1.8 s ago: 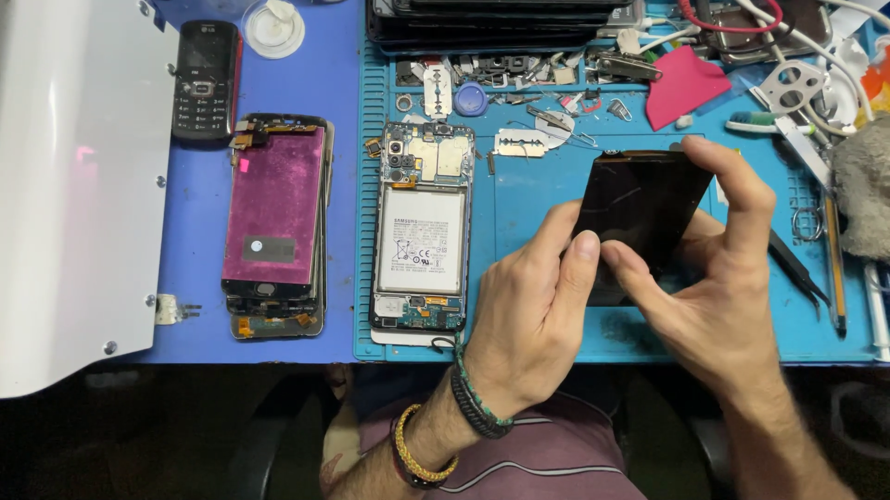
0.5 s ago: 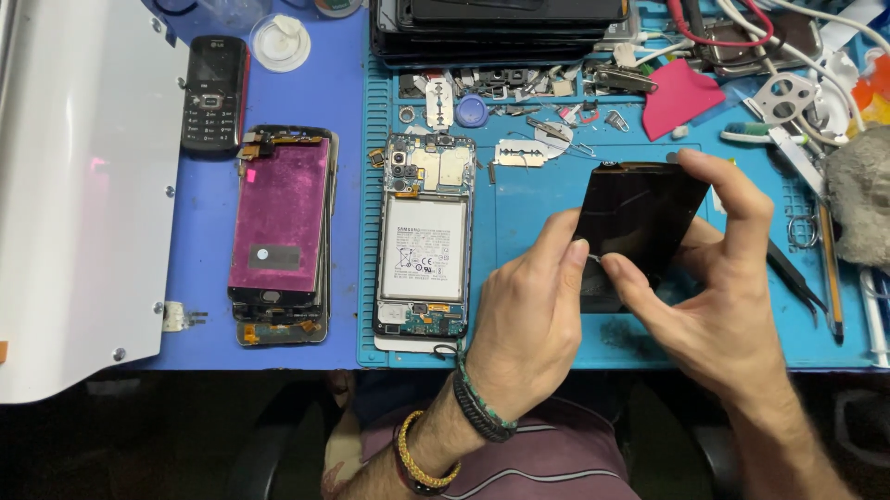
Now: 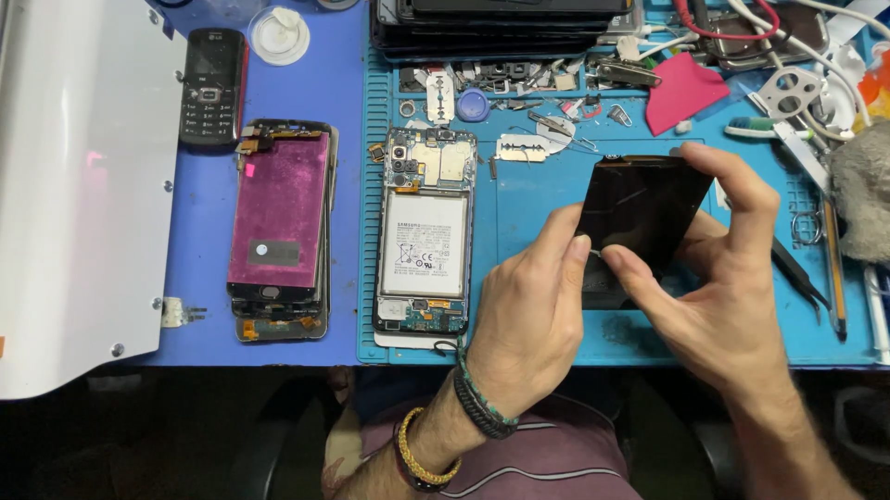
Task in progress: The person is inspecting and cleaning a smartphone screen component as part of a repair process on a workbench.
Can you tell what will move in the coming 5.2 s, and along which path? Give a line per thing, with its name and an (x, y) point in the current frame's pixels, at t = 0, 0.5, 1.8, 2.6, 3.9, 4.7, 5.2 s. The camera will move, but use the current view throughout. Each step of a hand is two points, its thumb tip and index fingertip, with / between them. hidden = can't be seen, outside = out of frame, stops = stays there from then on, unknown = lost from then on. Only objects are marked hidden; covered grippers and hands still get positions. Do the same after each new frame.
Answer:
black smartphone screen panel: (638, 219) (635, 218) (635, 218) (644, 220) (643, 237) stops
left hand: (578, 248)/(590, 206) (578, 247)/(589, 206) (577, 245)/(593, 209) (588, 247)/(600, 204) (606, 261)/(618, 231) (600, 252)/(620, 227) (590, 274)/(609, 223)
right hand: (611, 264)/(692, 151) (610, 257)/(687, 147) (618, 269)/(687, 149) (617, 259)/(696, 148) (617, 286)/(692, 162) (606, 273)/(692, 157) (606, 264)/(700, 153)

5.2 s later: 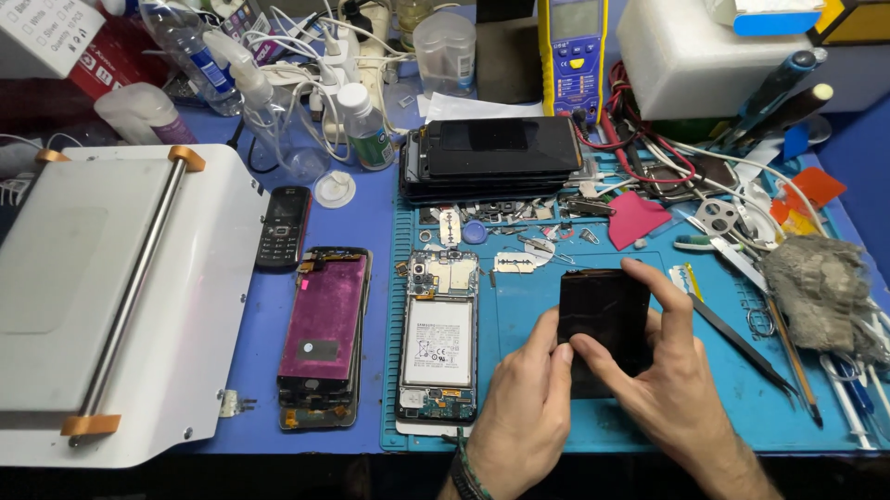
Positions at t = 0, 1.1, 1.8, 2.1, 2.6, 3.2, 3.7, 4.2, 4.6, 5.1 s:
left hand: (563, 357)/(574, 315) (550, 342)/(563, 320) (546, 359)/(556, 311) (549, 343)/(557, 316) (552, 362)/(556, 309) (552, 350)/(555, 307) (549, 339)/(557, 320) (556, 358)/(557, 309) (562, 347)/(560, 320) (572, 355)/(563, 312)

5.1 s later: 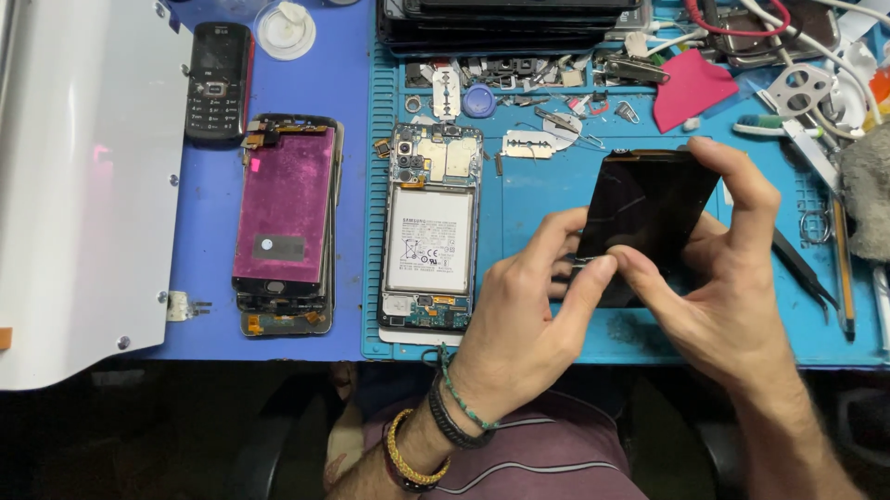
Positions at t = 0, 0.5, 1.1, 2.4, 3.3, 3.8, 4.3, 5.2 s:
black smartphone screen panel: (644, 217) (645, 220) (642, 228) (640, 236) (642, 238) (637, 229) stops
left hand: (608, 273)/(600, 218) (601, 274)/(594, 225) (606, 264)/(600, 229) (623, 272)/(606, 238) (615, 286)/(605, 236) (616, 277)/(593, 228) (612, 265)/(600, 232) (609, 267)/(600, 233)
right hand: (620, 264)/(699, 148) (627, 275)/(706, 151) (628, 280)/(695, 153) (634, 284)/(687, 165) (638, 284)/(693, 169) (633, 310)/(695, 161) (634, 292)/(696, 165) (630, 295)/(693, 166)

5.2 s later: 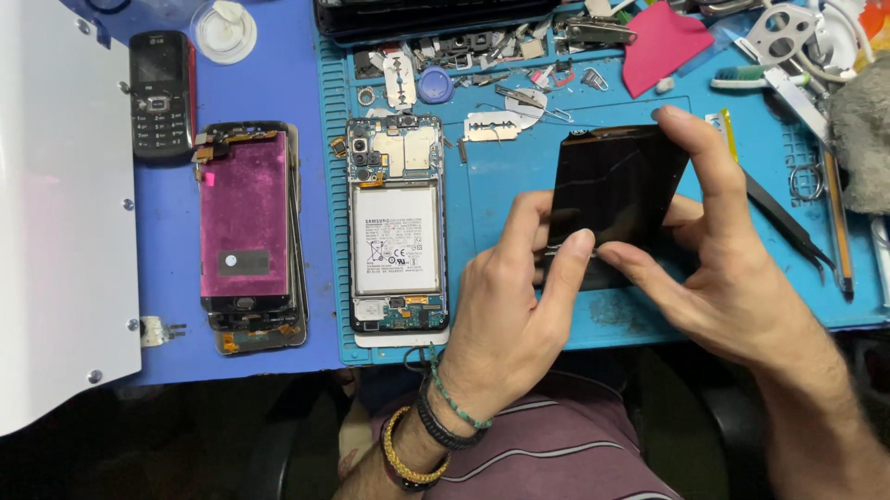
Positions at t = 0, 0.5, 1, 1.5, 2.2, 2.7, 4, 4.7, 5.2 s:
left hand: (581, 244)/(571, 206) (590, 262)/(564, 207) (580, 265)/(571, 207) (589, 255)/(565, 208) (565, 239)/(578, 207) (576, 261)/(565, 213) (567, 273)/(585, 203) (566, 268)/(584, 211) (560, 259)/(583, 219)
right hand: (614, 265)/(673, 120) (611, 295)/(683, 125) (607, 263)/(680, 119) (610, 287)/(681, 122) (598, 260)/(677, 123) (604, 276)/(673, 123) (584, 247)/(672, 106) (584, 288)/(666, 115) (576, 263)/(671, 118)

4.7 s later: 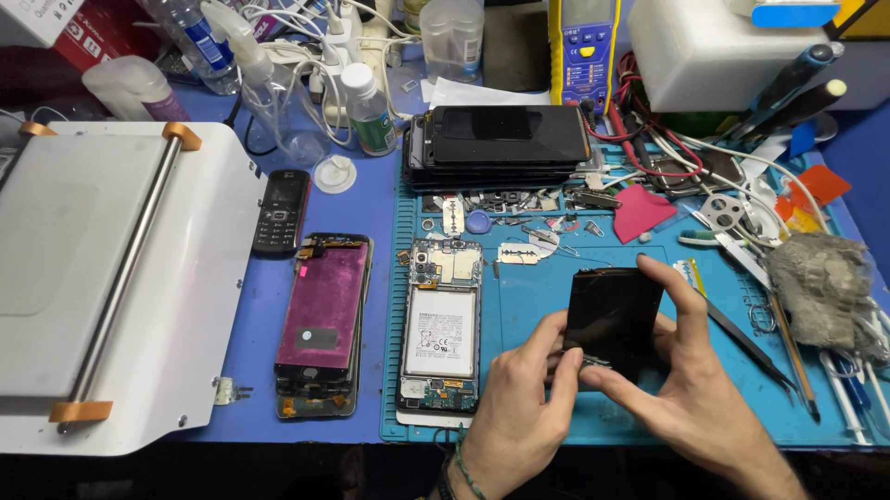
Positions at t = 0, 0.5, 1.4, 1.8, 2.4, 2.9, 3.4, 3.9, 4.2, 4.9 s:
black smartphone screen panel: (610, 322) (609, 324) (627, 305) (635, 302) (639, 310) (638, 314) (635, 317) (639, 316) stops
left hand: (576, 363)/(588, 321) (572, 353)/(587, 326) (572, 345)/(582, 292) (585, 355)/(587, 301) (580, 345)/(592, 321) (590, 361)/(590, 324) (581, 352)/(591, 331) (588, 372)/(592, 324) (584, 354)/(591, 332) (592, 386)/(593, 320)
right hand: (591, 388)/(641, 260) (584, 366)/(644, 263) (595, 343)/(667, 253) (603, 340)/(671, 254) (612, 355)/(676, 265) (620, 369)/(665, 265) (606, 371)/(664, 268) (603, 354)/(670, 266) (610, 368)/(664, 264) (602, 357)/(664, 259)

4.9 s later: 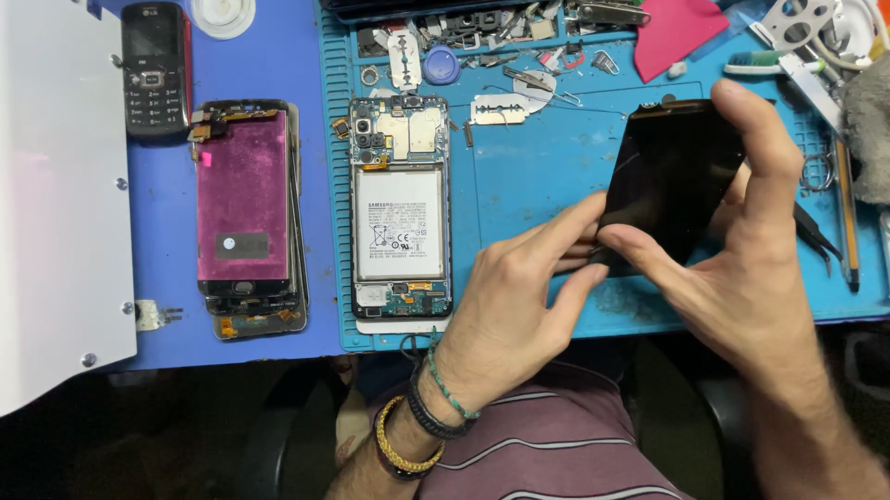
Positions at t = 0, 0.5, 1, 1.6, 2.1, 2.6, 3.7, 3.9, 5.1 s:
black smartphone screen panel: (670, 181) (666, 181) (667, 184) (676, 187) (671, 196) (681, 192) (679, 197) (678, 199) (682, 188)
left hand: (594, 281)/(601, 197) (587, 246)/(593, 204) (596, 253)/(597, 208) (603, 263)/(610, 202) (614, 255)/(612, 222) (624, 271)/(631, 219) (637, 253)/(625, 248) (636, 250)/(613, 255) (636, 255)/(604, 249)
right hand: (607, 240)/(724, 95) (617, 274)/(721, 106) (617, 253)/(722, 102) (629, 241)/(732, 94) (631, 265)/(715, 105) (640, 249)/(732, 99) (647, 266)/(727, 110) (649, 276)/(737, 103) (662, 236)/(746, 104)

